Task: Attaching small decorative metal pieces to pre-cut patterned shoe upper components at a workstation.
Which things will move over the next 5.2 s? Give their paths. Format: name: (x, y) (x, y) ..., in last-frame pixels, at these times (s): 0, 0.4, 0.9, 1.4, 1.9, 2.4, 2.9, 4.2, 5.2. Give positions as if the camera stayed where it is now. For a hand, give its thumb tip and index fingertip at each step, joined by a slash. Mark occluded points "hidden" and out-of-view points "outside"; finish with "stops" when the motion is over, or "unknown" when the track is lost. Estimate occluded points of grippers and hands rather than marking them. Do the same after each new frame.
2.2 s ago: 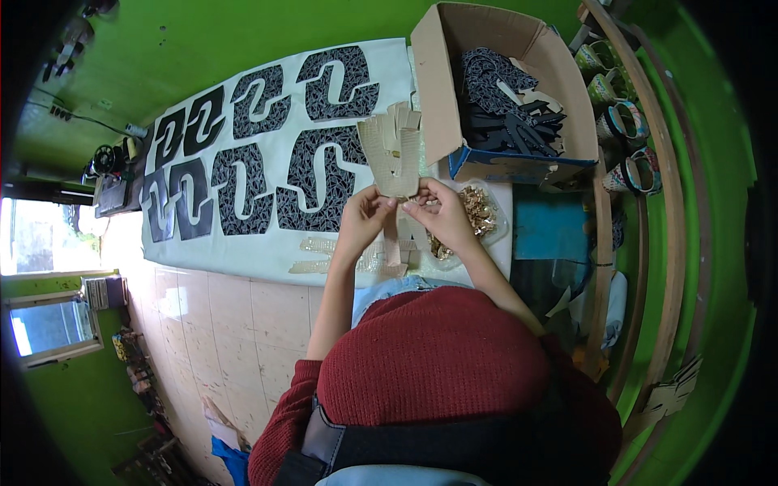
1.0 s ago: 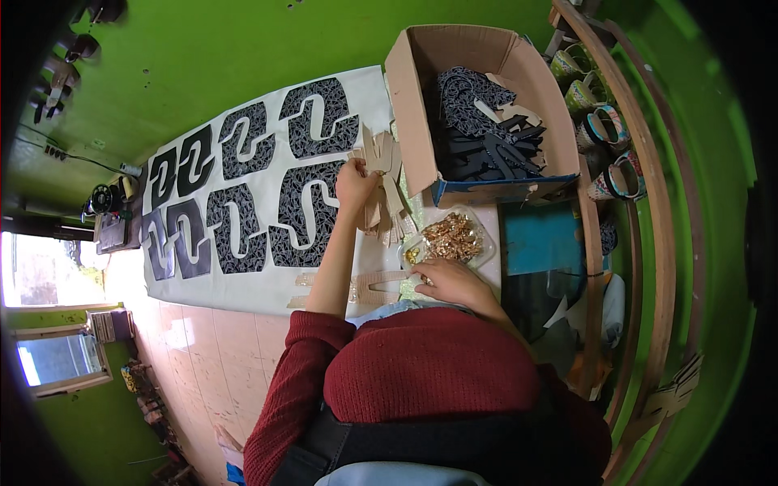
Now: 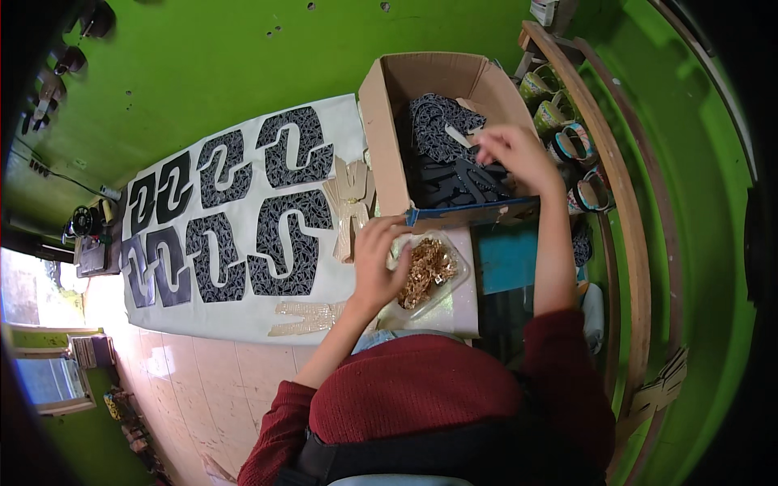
beige X-shaped shoe upper: hidden hidden hidden (495, 83) (431, 137) (418, 141) (419, 140) (450, 102) (438, 107)
stack of black patterned shoe uppers: (440, 126) (440, 126) (440, 126) (440, 126) (440, 126) (440, 126) (453, 115) (440, 134) (444, 135)
left hand: (404, 245)/(408, 229) (440, 230)/(444, 213) (447, 225)/(454, 209) (460, 176)/(450, 157) (430, 142)/(425, 119) (420, 153)/(419, 132) (417, 143)/(414, 123) (428, 135)/(403, 114) (373, 162)/(374, 155)
right hand: (480, 143)/(475, 148) (474, 145)/(476, 135) (483, 130)/(485, 123) (505, 108)/(502, 100) (479, 130)/(476, 126) (449, 145)/(459, 140) (476, 104)/(477, 102) (456, 103)/(452, 101) (442, 182)/(435, 181)

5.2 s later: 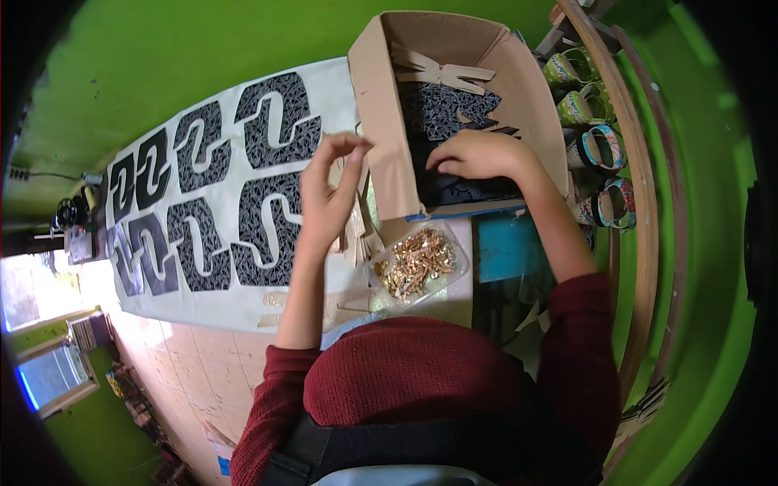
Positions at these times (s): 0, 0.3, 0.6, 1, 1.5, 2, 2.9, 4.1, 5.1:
glossy beige X-shaped shoe upper: (331, 305) (331, 305) (331, 305) (331, 305) (331, 305) (331, 305) (331, 305) (278, 325) (297, 280)
bunch of plain black shoe uppers: (468, 185) (468, 185) (468, 185) (451, 165) (460, 151) (473, 178) (471, 155) (473, 165) (473, 165)
left hand: (360, 154)/(361, 143) (306, 289)/(302, 274) (323, 315)/(311, 290) (326, 314)/(314, 287) (326, 312)/(314, 285) (326, 313)/(313, 286) (327, 313)/(314, 286) (260, 303)/(254, 304) (317, 259)/(331, 248)
right hand: (442, 170)/(433, 165) (473, 177)/(464, 170) (477, 158)/(466, 152) (454, 151)/(461, 133) (470, 131)/(464, 120) (472, 150)/(459, 140) (489, 129)/(488, 117) (339, 307)/(342, 298) (401, 278)/(394, 270)

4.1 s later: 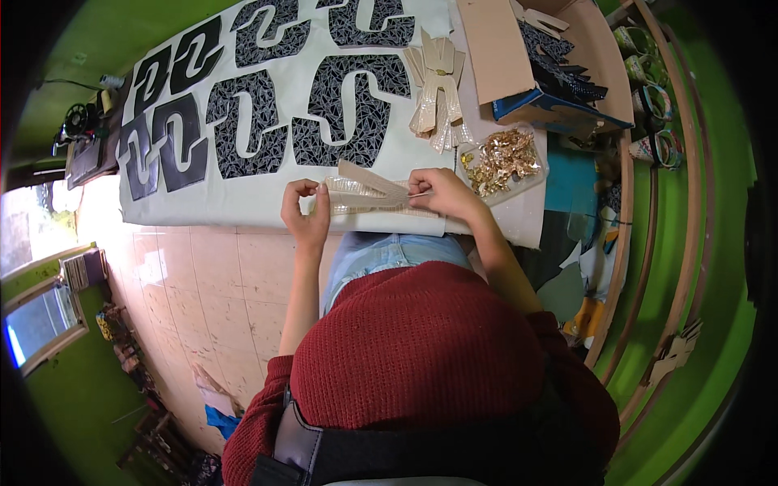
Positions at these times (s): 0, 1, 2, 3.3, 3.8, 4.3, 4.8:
glossy beige X-shaped shoe upper: (365, 192) (401, 135) (421, 149) (456, 165) (457, 172) stops
gold ring ornament: hidden hidden hidden (483, 186) (483, 186) (504, 162) (511, 163)
left hand: (323, 183)/(315, 184) (403, 139)/(414, 135) (419, 162)/(420, 150) (457, 179)/(467, 171) (456, 184)/(465, 173) stops
right hand: (412, 202)/(416, 192) (479, 181)/(472, 172) (502, 172)/(503, 160) (527, 159)/(527, 152) (481, 192)/(480, 180) (509, 168)/(512, 166) (516, 176)/(516, 170)

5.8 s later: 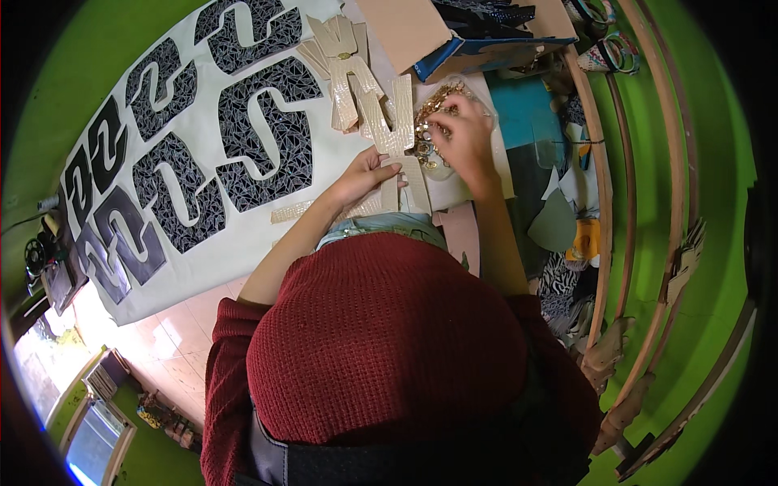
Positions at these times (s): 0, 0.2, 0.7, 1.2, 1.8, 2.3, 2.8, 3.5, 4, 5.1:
glossy beige X-shaped shoe upper: (400, 154) (399, 154) (398, 155) (398, 155) (395, 155) (393, 157) (390, 158) (387, 156) (387, 157) (371, 129)
gold metal bar ornament: hidden hidden hidden hidden hidden hidden hidden hidden (457, 106) (409, 95)
left hand: (400, 164)/(405, 152) (400, 167)/(407, 153) (399, 165)/(405, 155) (398, 165)/(405, 156) (395, 166)/(402, 152) (393, 169)/(399, 159) (392, 167)/(396, 154) (388, 169)/(392, 155) (389, 167)/(393, 155) (371, 148)/(371, 128)
right hand: (442, 127)/(439, 111) (438, 137)/(435, 128) (479, 130)/(465, 117) (455, 142)/(460, 108) (437, 163)/(421, 143) (442, 115)/(463, 86) (434, 159)/(435, 146) (459, 121)/(454, 110) (462, 116)/(469, 110) (426, 101)/(403, 98)

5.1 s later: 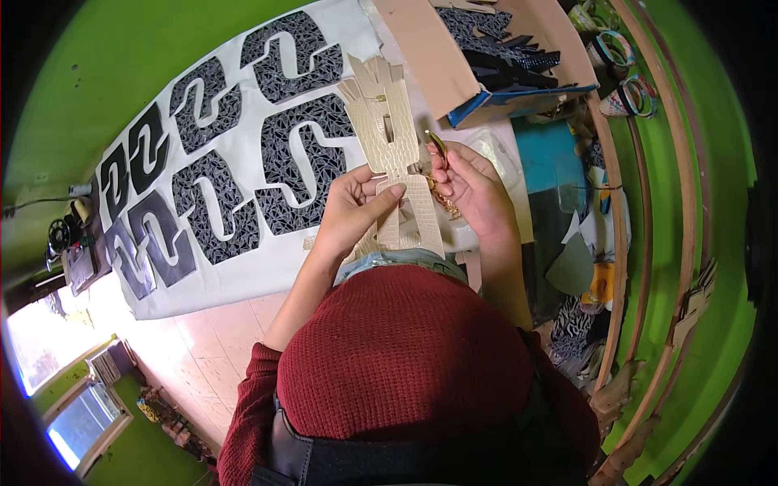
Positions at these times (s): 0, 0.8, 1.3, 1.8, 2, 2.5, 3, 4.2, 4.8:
glossy beige X-shaped shoe upper: (401, 174) (351, 174) (358, 179) (361, 198) (363, 200) (367, 208) (364, 222) (375, 227) (384, 210)
gold metal bar ornament: (436, 145) (365, 198) (371, 201) (372, 211) (371, 213) (376, 218) (374, 231) (381, 236) (389, 218)
left hand: (400, 191)/(401, 172) (319, 190)/(350, 181) (351, 203)/(348, 183) (372, 224)/(357, 203) (369, 219)/(357, 200) (372, 223)/(353, 211) (368, 236)/(353, 217) (362, 241)/(370, 216) (373, 216)/(381, 195)
right hand: (452, 151)/(432, 147) (387, 195)/(379, 184) (385, 201)/(387, 187) (387, 207)/(391, 196) (388, 208)/(390, 199) (391, 213)/(398, 201) (382, 235)/(383, 204) (388, 256)/(394, 227) (394, 239)/(393, 218)

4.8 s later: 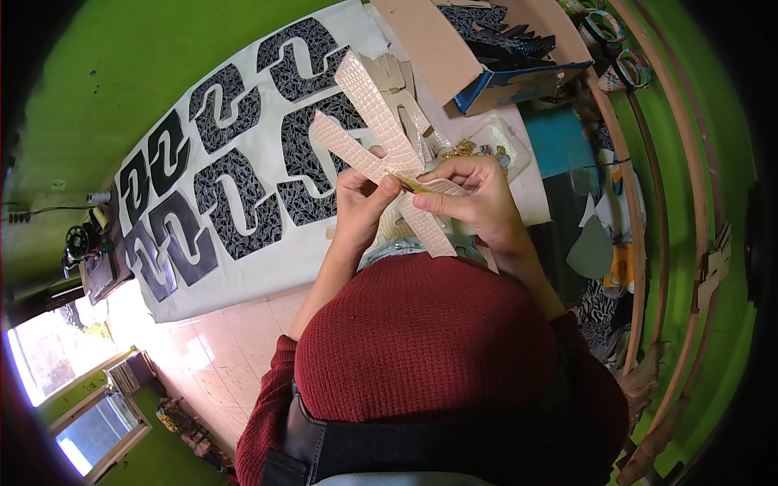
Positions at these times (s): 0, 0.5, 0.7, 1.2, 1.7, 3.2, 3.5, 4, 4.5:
glossy beige X-shaped shoe upper: (406, 177) (404, 167) (406, 162) (408, 156) (397, 162) (388, 141) (389, 151) (389, 158) (394, 164)
gold metal bar ornament: (411, 185) (408, 171) (409, 163) (410, 155) (394, 157) hidden hidden hidden hidden
left hand: (396, 183)/(401, 166) (380, 154)/(393, 169) (382, 161)/(387, 183) (413, 171)/(416, 157) (400, 162)/(404, 160) (386, 157)/(380, 139) (375, 153)/(368, 142) (375, 165)/(372, 151) (387, 173)/(383, 154)
right hand: (417, 203)/(414, 185) (426, 184)/(414, 171) (424, 173)/(415, 160) (422, 167)/(416, 153) (406, 173)/(404, 167) (410, 150)/(397, 143) (410, 146)/(408, 126) (403, 168)/(401, 146) (411, 167)/(409, 154)

